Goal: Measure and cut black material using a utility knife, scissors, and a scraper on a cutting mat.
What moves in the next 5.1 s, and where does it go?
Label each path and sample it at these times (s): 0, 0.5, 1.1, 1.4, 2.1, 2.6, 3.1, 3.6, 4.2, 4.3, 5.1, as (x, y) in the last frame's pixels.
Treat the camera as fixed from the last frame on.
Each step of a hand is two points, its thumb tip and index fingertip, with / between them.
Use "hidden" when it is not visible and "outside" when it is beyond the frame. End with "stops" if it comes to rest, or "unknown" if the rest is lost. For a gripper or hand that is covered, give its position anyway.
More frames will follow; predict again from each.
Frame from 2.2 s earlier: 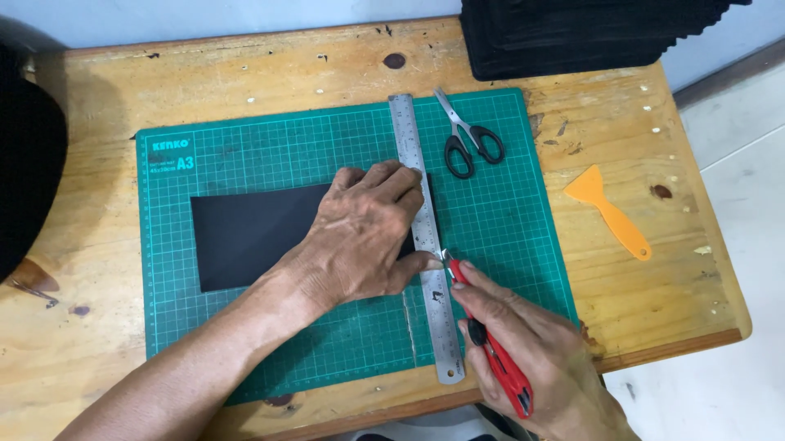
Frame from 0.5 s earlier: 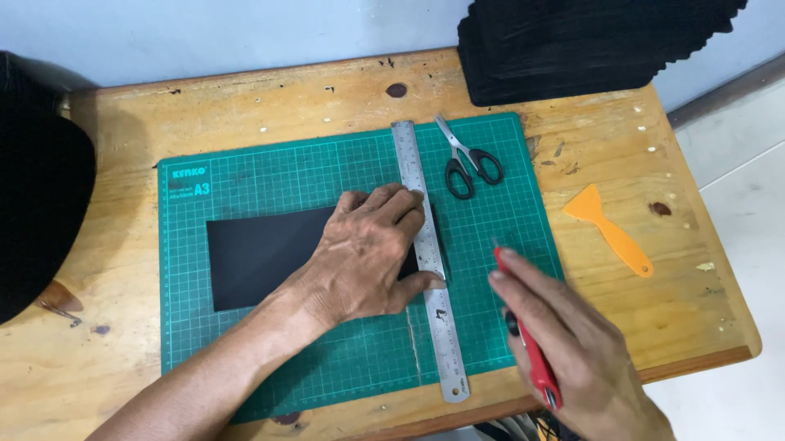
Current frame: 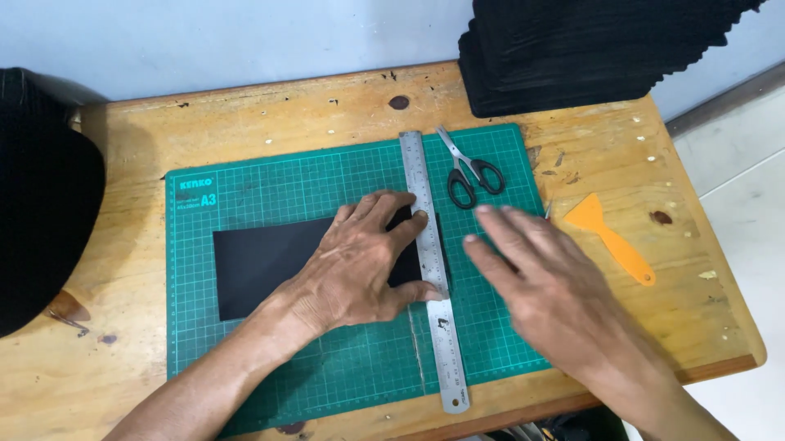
black fabric strip: (313, 263) (304, 268) (328, 305) (326, 302) (325, 295) (309, 277) (296, 253) (270, 229) (290, 242) (295, 273) (304, 293)
steel ruler: (433, 267) (434, 269) (424, 274) (445, 213) stops
red utility knife: (520, 287) (515, 248) stops
orange plastic scraper: (608, 236) (608, 236) (608, 236) (608, 236) (608, 236) (608, 236) (611, 238) (622, 226) (677, 198) (644, 199) (357, 255)
left hand: (440, 298)/(425, 218) (425, 305)/(419, 204) (406, 292)/(409, 213) (400, 277)/(406, 203) (382, 247)/(397, 194) (349, 215)/(352, 176) (342, 267)/(319, 201) (305, 232)/(303, 238) (272, 217)/(269, 196) (309, 272)/(279, 221) (335, 348)/(309, 305)
right hand: (520, 277)/(472, 238) (450, 260)/(461, 244) (474, 248)/(470, 231) (545, 259)/(535, 236) (468, 318)/(479, 273) (568, 227)/(577, 219) (613, 249)/(626, 233) (622, 245)/(635, 250) (667, 224)/(683, 181) (638, 231)/(651, 190) (386, 286)/(357, 251)

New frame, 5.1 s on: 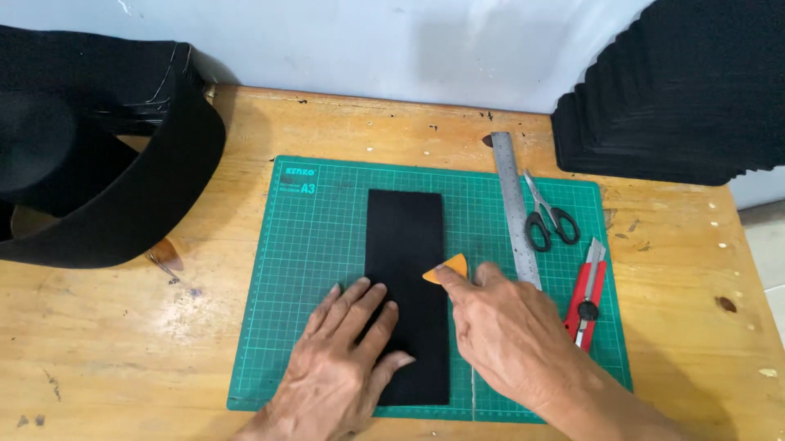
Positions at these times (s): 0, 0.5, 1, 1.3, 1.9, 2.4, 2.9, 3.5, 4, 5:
black fabric strip: (407, 294) (407, 294) (407, 294) (407, 294) (407, 294) (407, 294) (407, 294) (407, 294) (407, 294) (400, 251)
orange plastic scraper: (449, 271) (388, 199) (383, 257) (392, 181) (422, 206) (411, 269) (388, 208) (362, 187) (370, 189) (583, 312)
left hand: (411, 352)/(394, 306) (403, 360)/(390, 309) (403, 370)/(389, 311) (407, 375)/(387, 317) (430, 379)/(409, 319) (426, 380)/(408, 318) (423, 384)/(405, 318) (422, 381)/(403, 322) (423, 380)/(406, 321) (354, 309)/(348, 256)
right hand: (462, 306)/(436, 267) (433, 219)/(418, 203) (446, 288)/(431, 254) (445, 197)/(430, 183) (442, 242)/(426, 213) (447, 320)/(429, 277) (426, 236)/(409, 214) (405, 213)/(389, 198) (406, 215)/(388, 195) (548, 316)/(541, 283)

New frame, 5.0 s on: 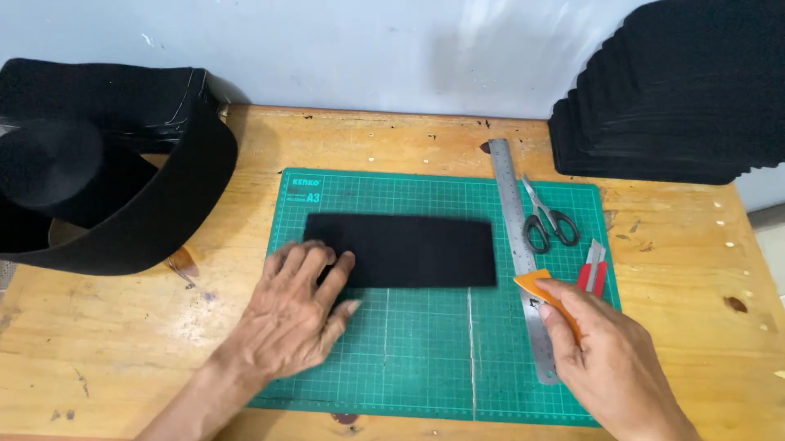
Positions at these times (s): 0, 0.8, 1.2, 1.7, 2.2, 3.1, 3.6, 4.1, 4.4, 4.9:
black fabric strip: (399, 251) (420, 265) (420, 265) (420, 265) (420, 265) (420, 265) (409, 303) (408, 293) stops
orange plastic scraper: (543, 292) (456, 279) (451, 244) (434, 206) (419, 215) (407, 312) (416, 250) (451, 201) (448, 258) (425, 199)
left hand: (356, 308)/(351, 257) (471, 428)/(447, 344) (435, 392)/(445, 346) (424, 384)/(445, 346) (425, 383)/(446, 345) (427, 381)/(438, 368) (430, 381)/(446, 359) (464, 413)/(440, 332) (421, 368)/(440, 331) (422, 368)/(441, 332)
right hand: (547, 313)/(539, 280) (464, 309)/(453, 273) (458, 259)/(448, 246) (442, 224)/(436, 213) (427, 236)/(418, 219) (416, 339)/(406, 305) (426, 263)/(409, 243) (457, 222)/(449, 202) (457, 273)/(437, 252) (432, 217)/(422, 206)

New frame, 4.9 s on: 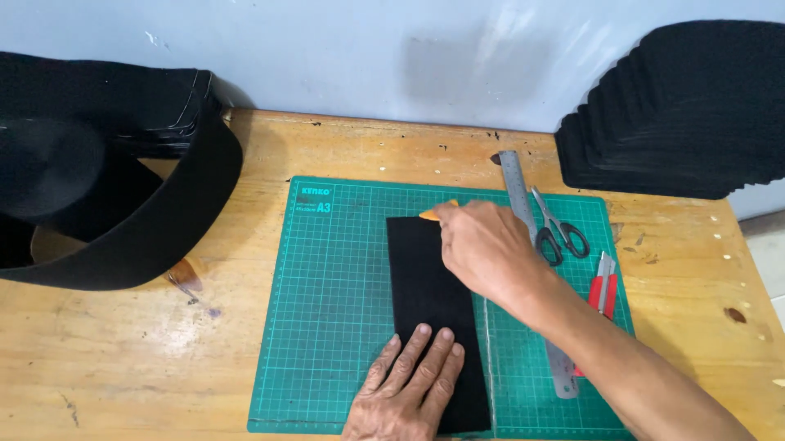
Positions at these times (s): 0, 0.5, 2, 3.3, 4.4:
black fabric strip: (435, 316) (435, 316) (435, 316) (435, 316) (339, 188)
orange plastic scraper: (439, 212) (416, 212) (419, 310) (470, 273) (666, 243)
left hand: (443, 387)/(461, 349) (442, 388)/(460, 349) (437, 388)/(454, 365) (441, 382)/(461, 345) (292, 235)/(282, 218)
right hand: (448, 230)/(435, 219) (425, 235)/(414, 218) (435, 330)/(412, 295) (475, 300)/(460, 266) (648, 259)/(670, 233)

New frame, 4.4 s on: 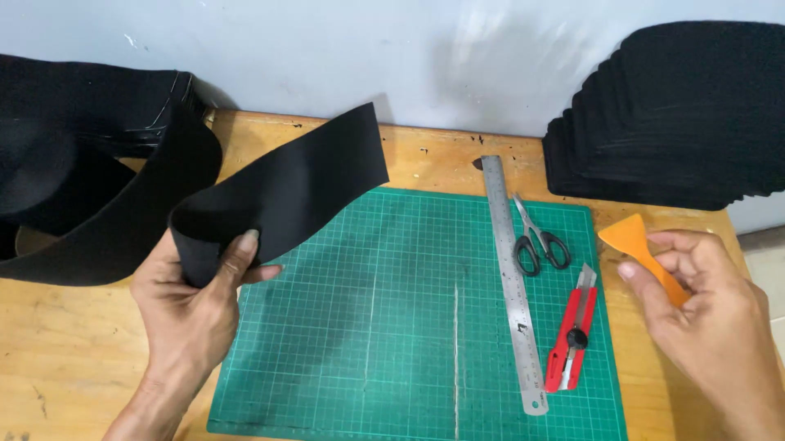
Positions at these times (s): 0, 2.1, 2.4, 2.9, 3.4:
black fabric strip: (288, 190) (345, 238) (350, 239) (355, 251) (376, 262)
black-handled scissors: (535, 236) (535, 236) (535, 236) (535, 232) (515, 225)
orange plastic scraper: (642, 255) (645, 298) stops
left hand: (251, 235)/(242, 219) (413, 223)/(395, 205) (430, 249)/(419, 199) (428, 249)/(427, 173) (448, 260)/(451, 181)
right hand: (626, 270)/(651, 243) (705, 406)/outside (551, 266)/(553, 250) (536, 255)/(560, 245) (490, 262)/(514, 228)

